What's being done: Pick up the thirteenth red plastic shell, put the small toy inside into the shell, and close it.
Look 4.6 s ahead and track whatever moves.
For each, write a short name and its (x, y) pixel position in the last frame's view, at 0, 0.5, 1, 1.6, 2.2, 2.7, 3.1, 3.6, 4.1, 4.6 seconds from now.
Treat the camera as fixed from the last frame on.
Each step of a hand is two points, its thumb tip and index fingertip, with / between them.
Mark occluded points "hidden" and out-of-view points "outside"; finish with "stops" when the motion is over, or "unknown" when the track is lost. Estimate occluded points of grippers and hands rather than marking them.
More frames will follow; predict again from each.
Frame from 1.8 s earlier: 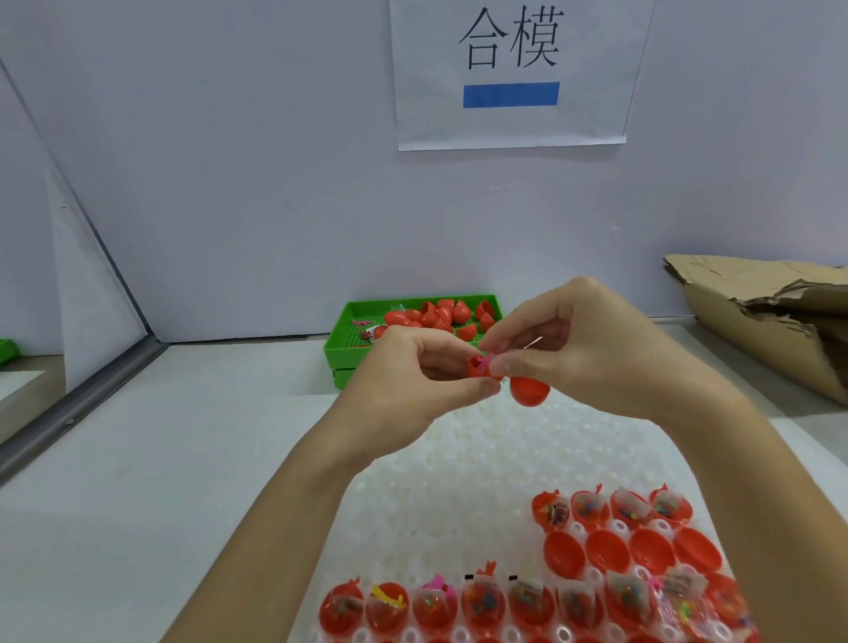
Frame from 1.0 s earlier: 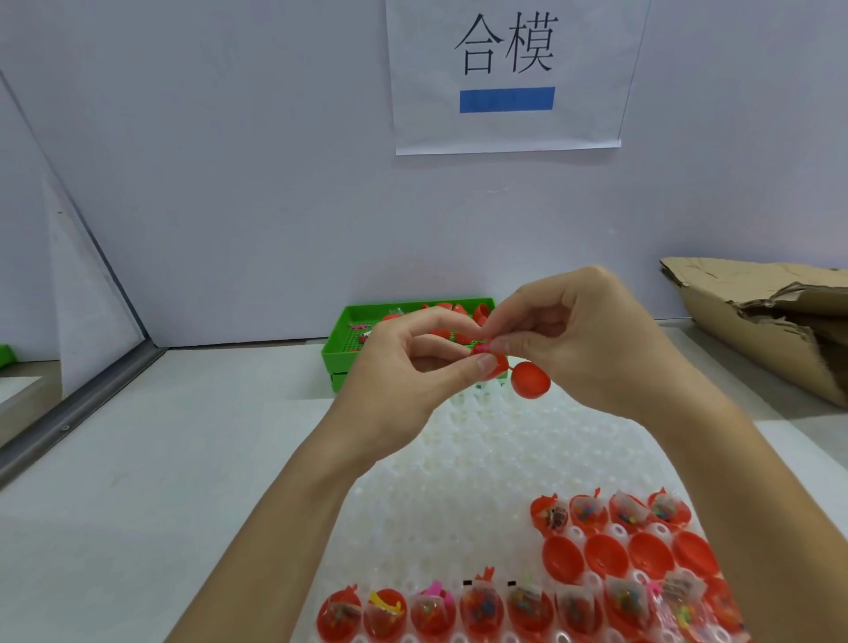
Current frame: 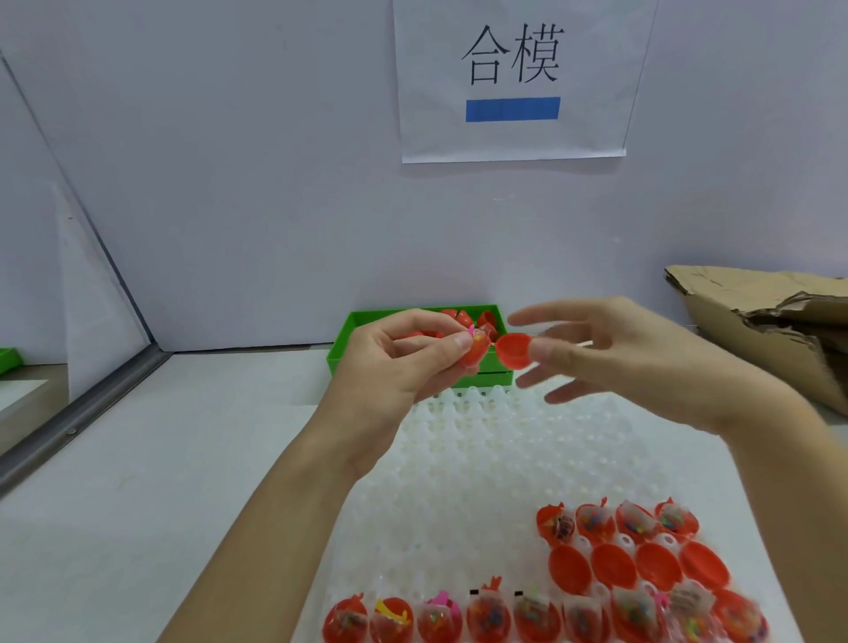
red plastic egg shell: (494, 349) (491, 345) (490, 328) (485, 326) (480, 326) (477, 335) (476, 335) (477, 346) (476, 323) (483, 328)
left hand: (468, 339)/(468, 334) (490, 348)/(491, 347) (487, 344)/(476, 303) (486, 342)/(482, 305) (487, 344)/(479, 309) (481, 352)/(475, 313) (472, 349)/(470, 314) (452, 354)/(476, 333) (483, 339)/(477, 314) (491, 348)/(485, 320)
right hand: (527, 349)/(498, 327) (488, 353)/(491, 336) (499, 341)/(491, 313) (493, 347)/(480, 307) (486, 343)/(483, 309) (485, 347)/(472, 313) (484, 345)/(470, 317) (483, 357)/(464, 334) (487, 337)/(469, 308) (461, 333)/(451, 337)

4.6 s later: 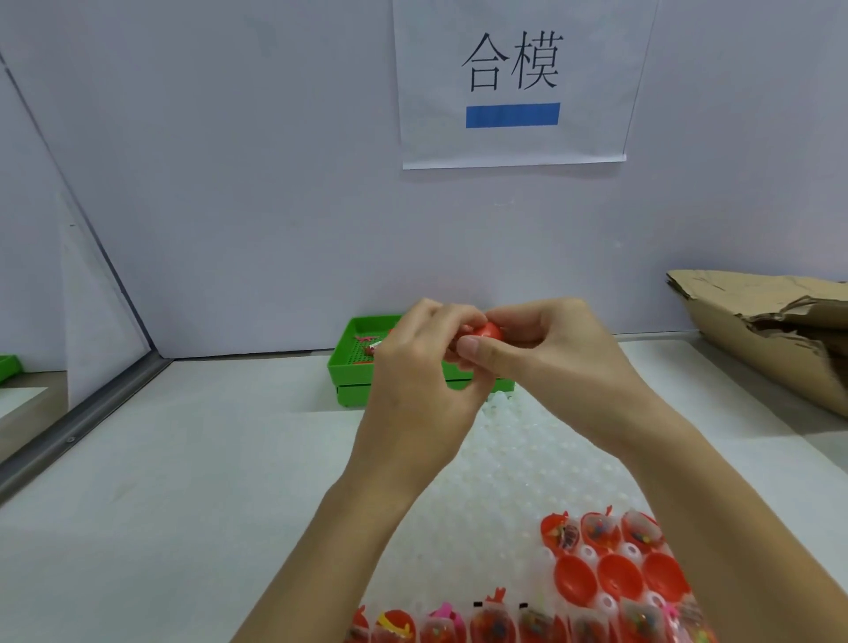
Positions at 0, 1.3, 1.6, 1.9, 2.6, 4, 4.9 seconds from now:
red plastic egg shell: (485, 334) (447, 316) (447, 324) (456, 326) (468, 335) (467, 324) (466, 333)
left hand: (493, 355)/(488, 326) (443, 320)/(469, 308) (448, 319)/(459, 304) (453, 335)/(456, 301) (468, 348)/(464, 309) (479, 332)/(466, 301) (464, 338)/(470, 306)
right hand: (463, 339)/(452, 343) (465, 327)/(433, 334) (453, 340)/(446, 320) (459, 345)/(460, 317) (470, 350)/(477, 334) (485, 323)/(479, 310) (476, 332)/(465, 316)

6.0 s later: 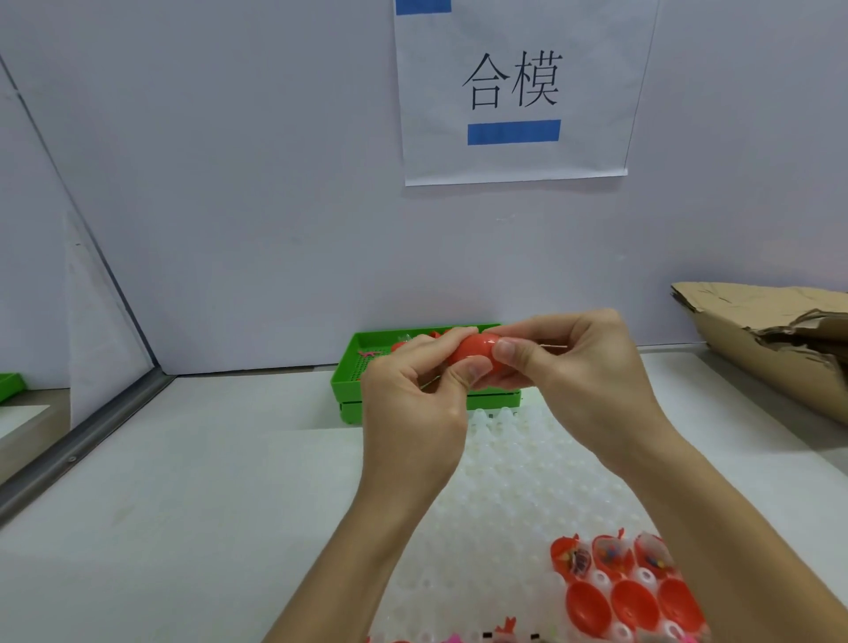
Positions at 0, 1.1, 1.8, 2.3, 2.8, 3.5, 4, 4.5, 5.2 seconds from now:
red plastic egg shell: (478, 354) (482, 354) (469, 346) (463, 348) (467, 344) (462, 344) (457, 346) (457, 355) (459, 357)
left hand: (480, 352)/(482, 327) (468, 368)/(488, 339) (488, 352)/(491, 348) (481, 354)/(469, 336) (482, 355)/(476, 332) (473, 357)/(475, 336) (465, 348)/(475, 346) (467, 372)/(465, 333) (465, 372)/(469, 337)
right hand: (486, 342)/(479, 336) (490, 325)/(491, 355) (489, 313)/(472, 342) (499, 328)/(474, 332) (481, 342)/(478, 324) (473, 353)/(473, 330) (474, 351)/(467, 329) (465, 354)/(466, 336) (466, 356)/(468, 334)

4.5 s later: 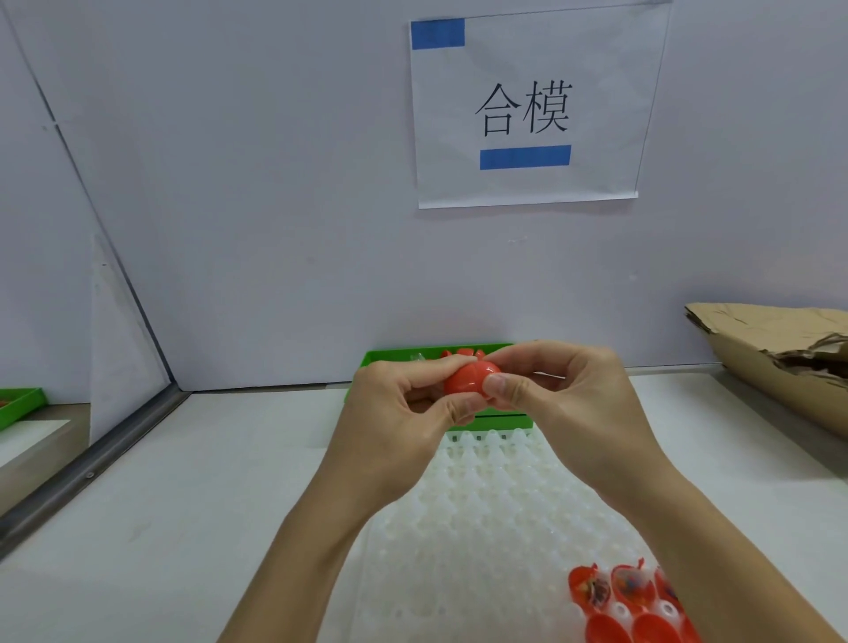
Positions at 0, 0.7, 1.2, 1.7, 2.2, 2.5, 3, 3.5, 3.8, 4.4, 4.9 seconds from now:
red plastic egg shell: (473, 379) (475, 381) (473, 380) (477, 381) (475, 393) (480, 399) (484, 381) (486, 374) (485, 377) (491, 378) (502, 366)
left hand: (483, 397)/(481, 357) (480, 396)/(485, 361) (485, 389)/(492, 364) (486, 392)/(490, 361) (472, 405)/(488, 373) (464, 403)/(494, 392) (493, 393)/(504, 365) (514, 387)/(505, 368) (501, 394)/(496, 365) (500, 389)/(500, 342) (510, 381)/(506, 339)
right hand: (481, 378)/(482, 360) (482, 380)/(484, 359) (479, 383)/(484, 371) (484, 384)/(487, 372) (480, 401)/(482, 387) (490, 407)/(487, 400) (497, 391)/(497, 376) (502, 381)/(490, 355) (460, 388)/(457, 383) (489, 383)/(462, 366) (516, 338)/(456, 360)

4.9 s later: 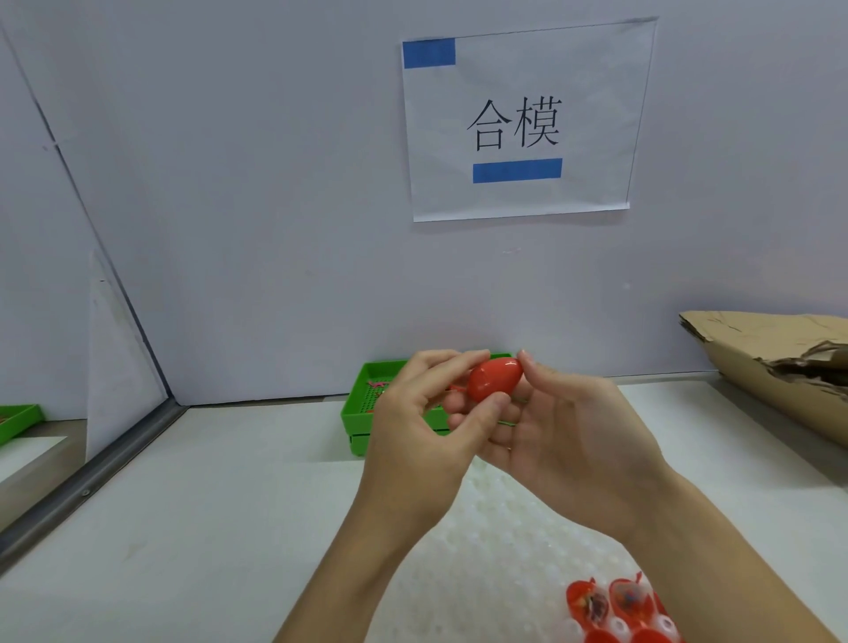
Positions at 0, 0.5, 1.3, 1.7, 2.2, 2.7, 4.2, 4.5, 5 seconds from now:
red plastic egg shell: (494, 379) (498, 383) (448, 348) (478, 362) (500, 383) (496, 385) (507, 375) (503, 375) (498, 378)
left hand: (503, 395)/(498, 352) (518, 407)/(507, 369) (433, 348)/(472, 351) (468, 364)/(498, 358) (492, 388)/(529, 389) (494, 385)/(528, 386) (488, 376)/(499, 365) (478, 372)/(492, 373) (472, 365)/(484, 380)
right hand: (508, 351)/(448, 374) (508, 344)/(442, 382) (517, 345)/(493, 372) (460, 411)/(464, 323) (503, 409)/(478, 365) (483, 415)/(476, 384) (523, 384)/(514, 345) (514, 379)/(505, 356) (498, 375)/(501, 369)

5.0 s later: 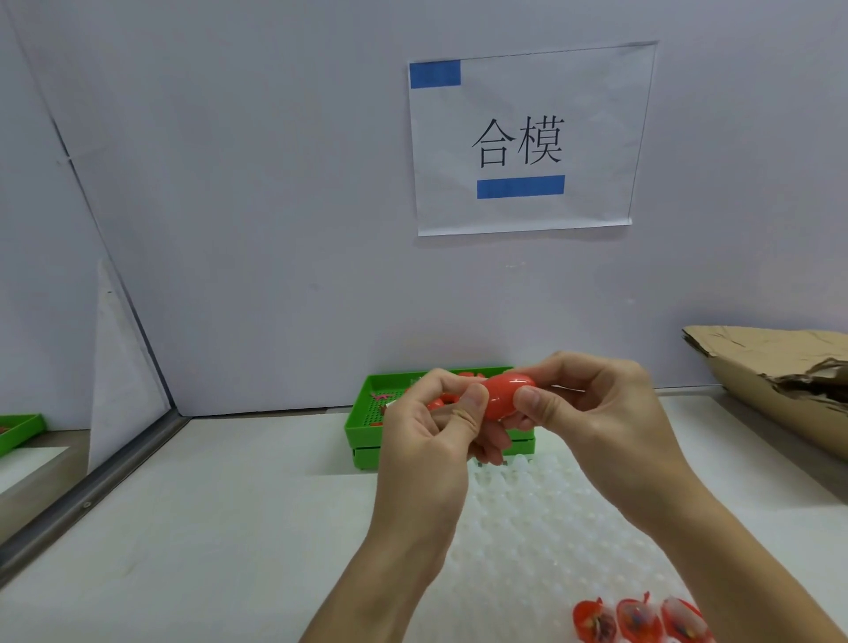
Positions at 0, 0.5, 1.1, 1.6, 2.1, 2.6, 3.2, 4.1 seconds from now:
red plastic egg shell: (505, 395) (505, 395) (501, 399) (501, 410) (501, 409) (500, 400) (492, 374) (528, 391)
left hand: (478, 382)/(491, 396) (480, 383)/(490, 396) (483, 387)/(489, 396) (485, 392)/(482, 413) (482, 387)/(494, 415) (501, 408)/(500, 370) (495, 393)/(487, 371) (525, 425)/(521, 348)
right hand: (505, 391)/(508, 386) (510, 388)/(506, 385) (515, 397)/(506, 385) (496, 409)/(499, 400) (499, 407)/(500, 402) (513, 394)/(499, 377) (531, 371)/(508, 353) (510, 425)/(496, 369)

